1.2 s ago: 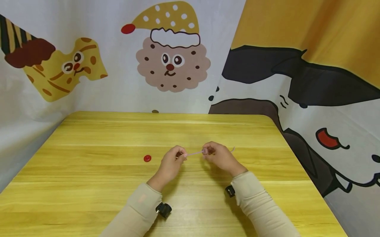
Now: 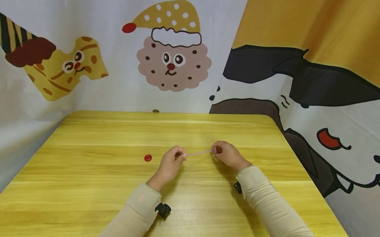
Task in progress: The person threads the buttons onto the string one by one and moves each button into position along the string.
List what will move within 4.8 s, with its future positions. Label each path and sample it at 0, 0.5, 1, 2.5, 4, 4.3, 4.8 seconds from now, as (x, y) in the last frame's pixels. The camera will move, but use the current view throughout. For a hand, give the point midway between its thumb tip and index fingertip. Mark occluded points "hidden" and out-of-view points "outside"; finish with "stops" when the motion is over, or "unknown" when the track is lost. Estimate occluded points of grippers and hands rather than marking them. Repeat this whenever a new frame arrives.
right hand: (213, 153) (216, 154) (219, 153) (219, 153) (192, 159) (190, 160) (189, 160)

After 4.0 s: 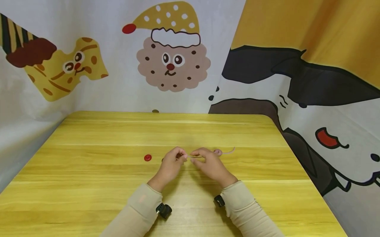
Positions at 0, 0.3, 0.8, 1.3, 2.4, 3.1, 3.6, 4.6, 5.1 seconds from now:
left hand: (188, 157) (189, 157) (189, 158) (188, 157) (159, 147) (150, 150) (152, 155) (150, 160) (150, 160)

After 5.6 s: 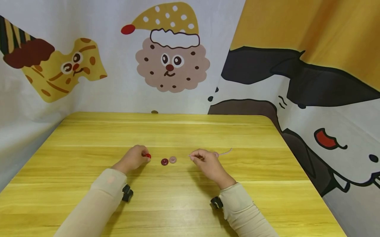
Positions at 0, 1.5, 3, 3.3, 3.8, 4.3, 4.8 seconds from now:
bright red button: (148, 156) (161, 150) (181, 155) (183, 155) (185, 155) stops
left hand: (149, 159) (162, 152) (183, 157) (185, 157) (187, 157) stops

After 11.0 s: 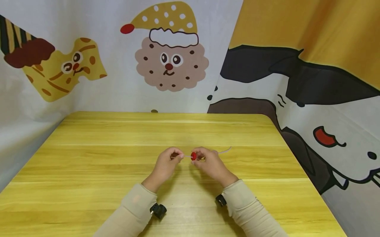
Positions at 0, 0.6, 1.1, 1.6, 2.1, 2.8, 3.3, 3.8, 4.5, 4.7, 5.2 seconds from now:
bright red button: (194, 156) (200, 154) (205, 152) (209, 152) (212, 151) (214, 151) (214, 152) (212, 154) stops
right hand: (192, 158) (199, 156) (205, 154) (209, 153) (212, 152) (214, 153) (214, 154) (214, 155) (211, 155) (208, 154) (199, 154)

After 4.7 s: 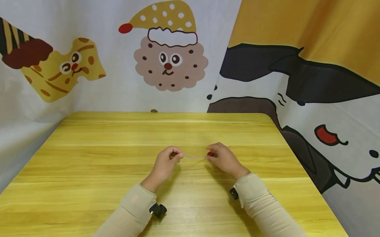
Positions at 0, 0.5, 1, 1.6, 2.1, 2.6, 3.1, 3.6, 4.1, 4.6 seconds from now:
left hand: (183, 155) (184, 157) (184, 158) (184, 158) (185, 159) (183, 155) (171, 150) (166, 151) (166, 155) (166, 159)
right hand: (208, 153) (199, 154) (189, 158) (186, 160) (185, 160) (188, 159) stops

